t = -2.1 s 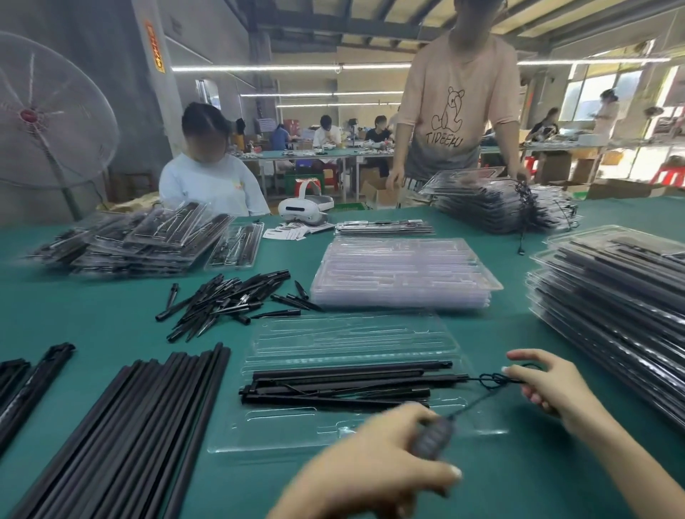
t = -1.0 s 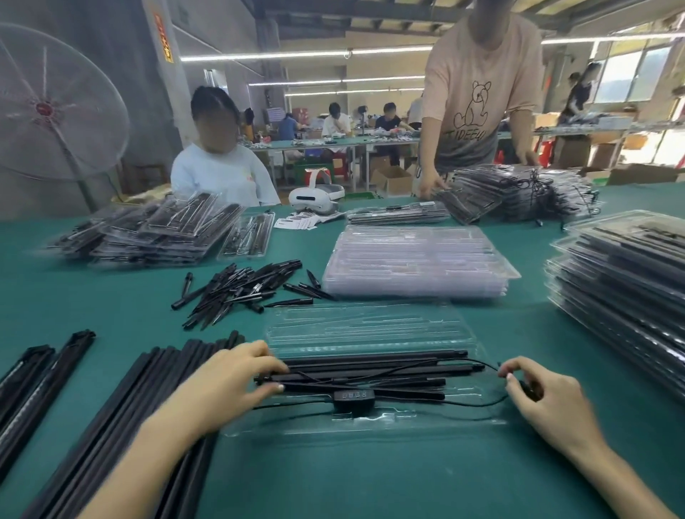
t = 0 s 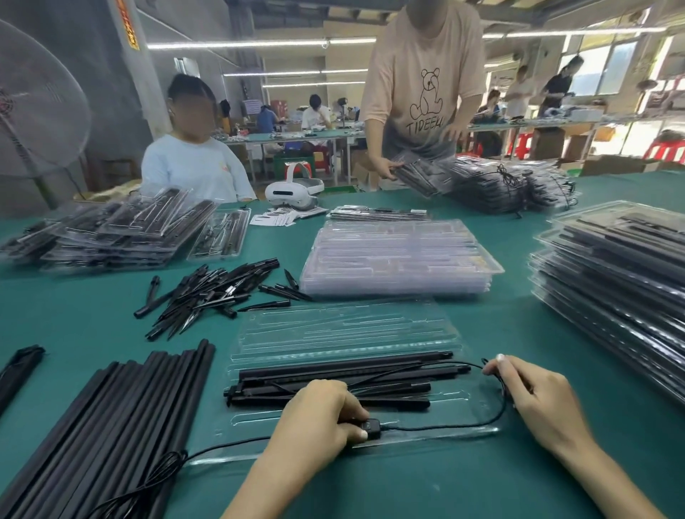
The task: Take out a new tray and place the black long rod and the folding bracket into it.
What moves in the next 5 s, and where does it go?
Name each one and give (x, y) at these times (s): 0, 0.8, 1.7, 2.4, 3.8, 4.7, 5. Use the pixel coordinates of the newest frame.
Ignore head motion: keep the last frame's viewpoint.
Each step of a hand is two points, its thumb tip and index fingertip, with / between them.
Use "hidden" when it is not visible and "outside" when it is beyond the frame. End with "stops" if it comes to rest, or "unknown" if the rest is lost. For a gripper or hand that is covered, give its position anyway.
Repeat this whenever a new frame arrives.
black cable with inline controller: (365, 429) (364, 430) (361, 432) (366, 432) (391, 428) (405, 426) (406, 427)
left hand: (370, 426)/(372, 407) (365, 363)/(367, 334) (372, 379)/(386, 353) (386, 394)/(409, 378) (413, 413)/(416, 372) stops
right hand: (498, 361)/(485, 381) (521, 383)/(484, 369) (503, 378)/(495, 358) (512, 356)/(484, 360) (493, 375)/(493, 339) (474, 377)/(474, 376) (439, 400)/(450, 407)

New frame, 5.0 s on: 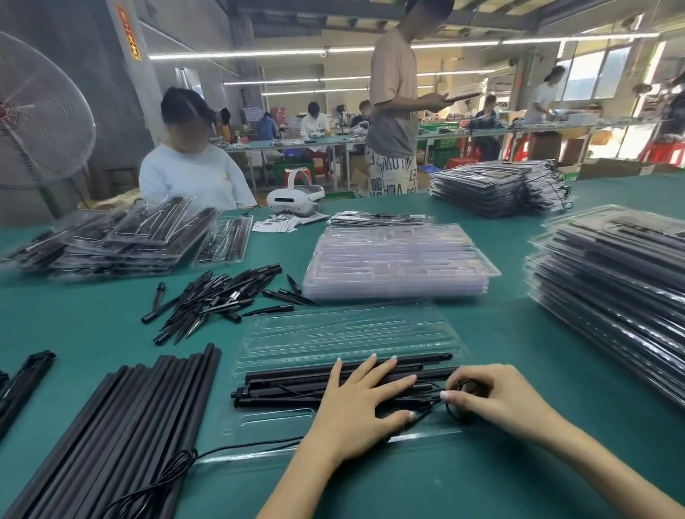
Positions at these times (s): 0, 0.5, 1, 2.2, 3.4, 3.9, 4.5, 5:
black cable with inline controller: (407, 425) (410, 423) (416, 423) (350, 431) (359, 428) (359, 428) (357, 436) (358, 435)
left hand: (414, 410)/(419, 373) (408, 401)/(418, 373) (417, 412)/(419, 374) (427, 410)/(444, 373) (452, 476)/(453, 454) (450, 499)/(454, 456) (446, 462)/(445, 446) (440, 505)/(448, 457)
right hand: (438, 398)/(448, 404) (436, 418)/(431, 414) (434, 413)/(425, 411) (431, 405)/(430, 402) (461, 400)/(433, 400) (435, 317)/(440, 303) (454, 349)/(452, 328) (501, 326)/(458, 337)

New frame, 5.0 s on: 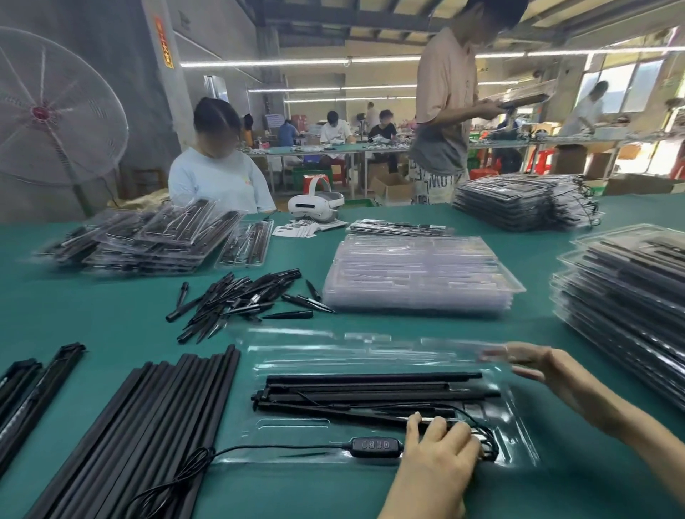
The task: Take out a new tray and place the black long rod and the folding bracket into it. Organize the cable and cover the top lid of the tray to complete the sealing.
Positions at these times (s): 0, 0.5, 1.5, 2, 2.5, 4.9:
clear plastic clamshell tray: (380, 400) (379, 414) (368, 422) (384, 418) (374, 418) (386, 421)
left hand: outside/(469, 477) outside/(478, 490) (305, 385)/(303, 354) (311, 380)/(315, 349) (398, 377)/(404, 350) (330, 370)/(351, 348)
right hand: (531, 345)/(482, 353) (436, 383)/(423, 370) (448, 399)/(427, 366) (389, 406)/(384, 364) (425, 378)/(415, 356) (545, 478)/(549, 410)

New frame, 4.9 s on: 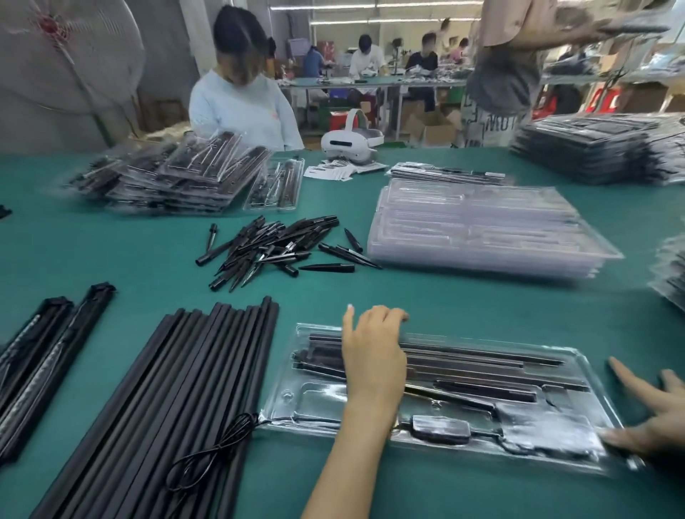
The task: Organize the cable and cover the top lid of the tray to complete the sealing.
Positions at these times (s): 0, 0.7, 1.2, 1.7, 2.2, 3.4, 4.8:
left hand: (381, 335)/(405, 312) (400, 321)/(399, 324) (402, 323)/(407, 310) (463, 336)/(466, 322) (429, 394)/(436, 370) (439, 413)/(431, 378) (288, 330)/(283, 321)
right hand: (648, 487)/(633, 398) (412, 404)/(439, 318) (419, 412)/(434, 319) (442, 393)/(454, 328) (421, 416)/(431, 322) (430, 414)/(426, 325) (281, 383)/(317, 290)

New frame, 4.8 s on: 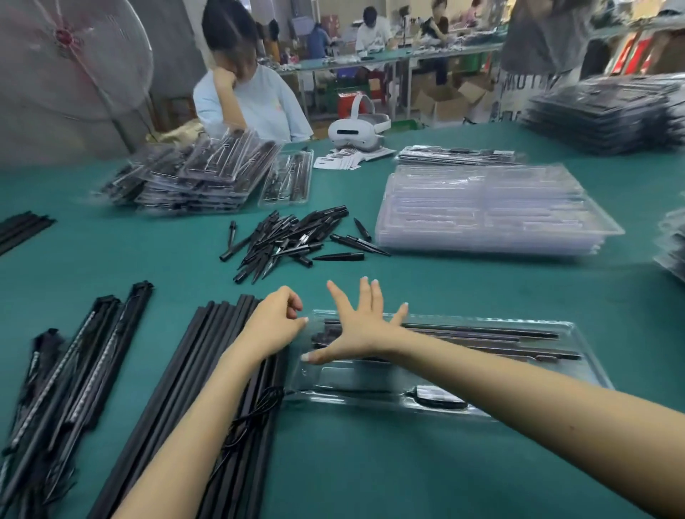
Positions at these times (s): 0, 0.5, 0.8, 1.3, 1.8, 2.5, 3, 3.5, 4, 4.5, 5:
clear plastic clamshell tray: (449, 366) (456, 372) (454, 371) (455, 383) (466, 383) (480, 371) (475, 369) (485, 368) stops
left hand: (305, 316)/(300, 308) (299, 330)/(297, 323) (304, 350)/(302, 328) (306, 358)/(297, 345) (319, 370)/(307, 358) (336, 391)/(323, 362) (332, 380)/(303, 399) (337, 394)/(337, 414) (328, 399)/(332, 400) (330, 400)/(334, 401) (336, 398)/(340, 402)
right hand: (301, 361)/(329, 279) (295, 377)/(305, 304) (304, 376)/(303, 321) (310, 377)/(274, 310) (324, 398)/(282, 317) (332, 391)/(283, 324) (319, 378)/(304, 314) (345, 336)/(337, 326) (345, 337)/(336, 323) (348, 333)/(336, 322) (374, 380)/(355, 360)

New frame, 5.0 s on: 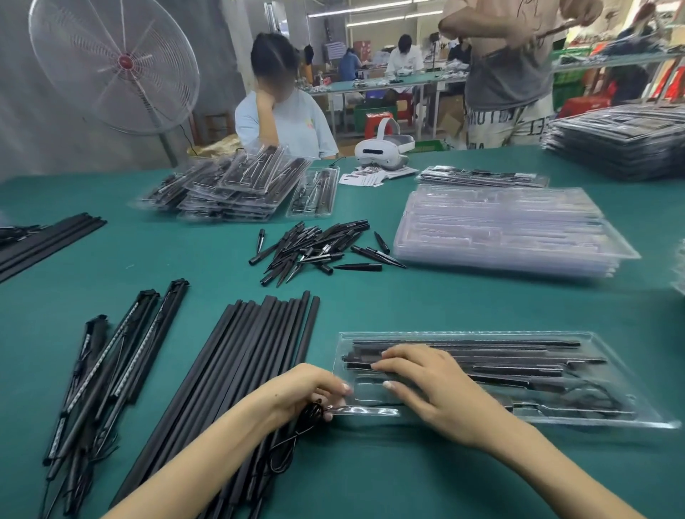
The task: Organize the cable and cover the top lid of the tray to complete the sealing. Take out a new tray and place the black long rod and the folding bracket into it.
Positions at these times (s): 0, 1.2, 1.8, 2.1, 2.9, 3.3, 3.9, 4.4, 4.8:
clear plastic clamshell tray: (492, 379) outside outside outside outside stops
left hand: (349, 394)/(353, 397) (650, 460)/(610, 420) outside outside (501, 310)/(506, 298) (452, 288)/(449, 256) (450, 277)/(442, 237) (448, 278)/(440, 237) (443, 283)/(438, 239)
right hand: (385, 378)/(368, 359) outside outside outside (670, 190)/(645, 179) (491, 247)/(484, 237) (487, 243)/(487, 245) (485, 242)/(488, 245) (486, 237)/(489, 244)

